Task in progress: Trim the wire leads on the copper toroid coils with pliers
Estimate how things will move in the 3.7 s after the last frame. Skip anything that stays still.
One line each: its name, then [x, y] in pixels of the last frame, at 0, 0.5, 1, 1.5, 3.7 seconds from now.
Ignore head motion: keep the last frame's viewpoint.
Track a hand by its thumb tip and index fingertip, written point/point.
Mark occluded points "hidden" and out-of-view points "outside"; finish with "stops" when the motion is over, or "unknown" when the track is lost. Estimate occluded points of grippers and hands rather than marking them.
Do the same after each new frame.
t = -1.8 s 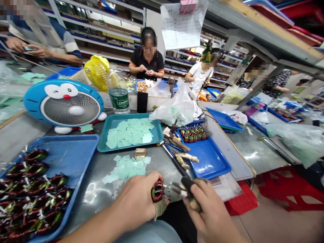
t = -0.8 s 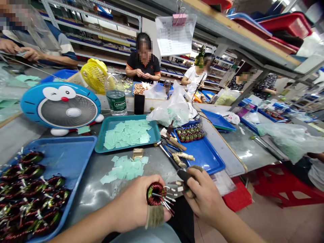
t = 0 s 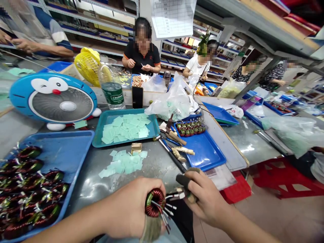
copper toroid coil with green core: [155, 202] [156, 210] [157, 200] [151, 216] [186, 137]
flat-jaw pliers with dark handles: [184, 193] [187, 200] [186, 192] [188, 209] hidden
left hand: [162, 236]/[158, 212] outside/[163, 220] [165, 234]/[162, 207] outside/[161, 221] [174, 157]/[175, 146]
right hand: [188, 192]/[179, 186] [193, 195]/[187, 195] [189, 192]/[182, 186] [192, 204]/[184, 199] [184, 135]/[185, 134]

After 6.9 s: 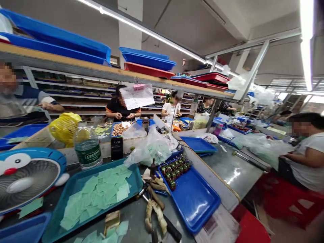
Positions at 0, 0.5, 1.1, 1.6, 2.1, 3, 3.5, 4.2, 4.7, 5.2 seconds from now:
pliers with cream tape-wrapped handles: [153, 211] [153, 211] [153, 211] [153, 211] [153, 209] outside outside outside outside outside

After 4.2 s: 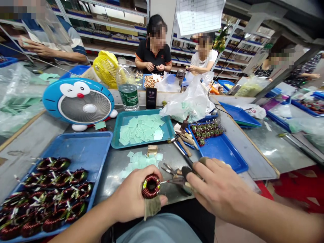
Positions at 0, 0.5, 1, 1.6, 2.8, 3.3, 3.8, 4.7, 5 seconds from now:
copper toroid coil with green core: [151, 186] [156, 190] [160, 207] [150, 186] hidden [144, 193] [138, 193] [138, 197] [138, 197]
pliers with cream tape-wrapped handles: [186, 182] [189, 185] [191, 187] [191, 178] [182, 157] stops
small knife with wooden handle: hidden hidden hidden hidden [184, 137] [187, 138] [177, 189] [157, 200] [157, 203]
left hand: [167, 203]/[160, 187] [169, 209]/[163, 193] [166, 228]/[164, 207] [165, 210]/[159, 176] unknown
right hand: [195, 183]/[197, 186] [198, 188]/[199, 189] [195, 185]/[199, 186] [188, 180]/[188, 175] [179, 146]/[182, 142] [188, 142]/[190, 140] [182, 201]/[179, 192] [165, 205]/[167, 212] [164, 211]/[161, 206]

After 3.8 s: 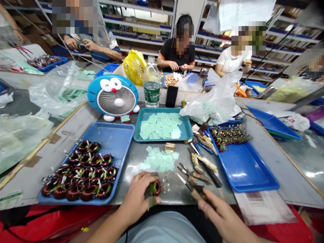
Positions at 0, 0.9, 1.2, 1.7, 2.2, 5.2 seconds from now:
copper toroid coil with green core: [154, 187] [153, 190] [153, 190] [154, 191] [153, 190] [228, 216]
small knife with wooden handle: [193, 191] [174, 198] [173, 202] [168, 193] [172, 197] [204, 146]
left hand: [160, 202]/[157, 182] [157, 200]/[157, 180] [156, 197]/[157, 182] [154, 196]/[157, 181] [155, 197]/[157, 181] [233, 228]/[241, 220]
right hand: [198, 204]/[194, 195] [181, 205]/[183, 212] [179, 210]/[175, 204] [174, 198]/[173, 196] [177, 205]/[178, 204] [281, 204]/[275, 206]

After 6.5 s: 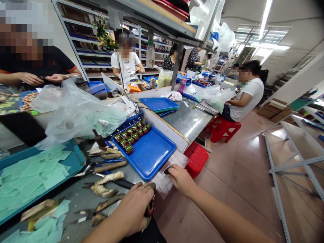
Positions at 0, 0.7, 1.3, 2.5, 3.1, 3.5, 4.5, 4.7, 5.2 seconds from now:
copper toroid coil with green core: [149, 206] [150, 207] [100, 236] [78, 237] outside outside outside outside outside
pliers with cream tape-wrapped handles: [103, 185] [103, 185] [103, 185] [103, 185] [103, 185] [103, 185] [103, 185] [103, 185] [100, 197]
left hand: [145, 217]/[153, 205] [151, 223]/[152, 208] outside/[110, 218] outside/[88, 227] outside outside outside outside unknown
right hand: [166, 176]/[165, 178] [189, 171]/[188, 169] [111, 231]/[103, 237] unknown

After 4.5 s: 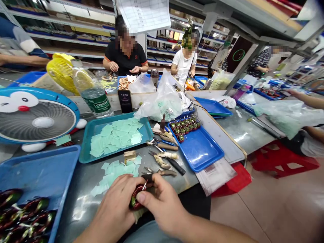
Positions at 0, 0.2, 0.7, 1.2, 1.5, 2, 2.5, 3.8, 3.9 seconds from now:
copper toroid coil with green core: [139, 197] [127, 198] [108, 201] [113, 209] [111, 214] [116, 218] [116, 227] [108, 225] [108, 227]
pliers with cream tape-wrapped handles: [162, 158] [162, 158] [160, 161] [163, 183] [156, 178] [155, 187] [152, 195] [160, 201] [160, 201]
left hand: [142, 199]/[146, 188] [139, 204]/[133, 184] [114, 215]/[123, 184] [130, 230]/[127, 194] [124, 239]/[124, 204] outside/[130, 210] outside/[127, 220] outside/[125, 209] outside/[125, 212]
right hand: [137, 197]/[139, 188] [157, 179]/[156, 171] [159, 165]/[159, 159] [161, 192]/[155, 189] [155, 187]/[150, 187] [158, 191]/[157, 190] [155, 198]/[158, 198] [165, 205]/[161, 207] [164, 207]/[162, 209]

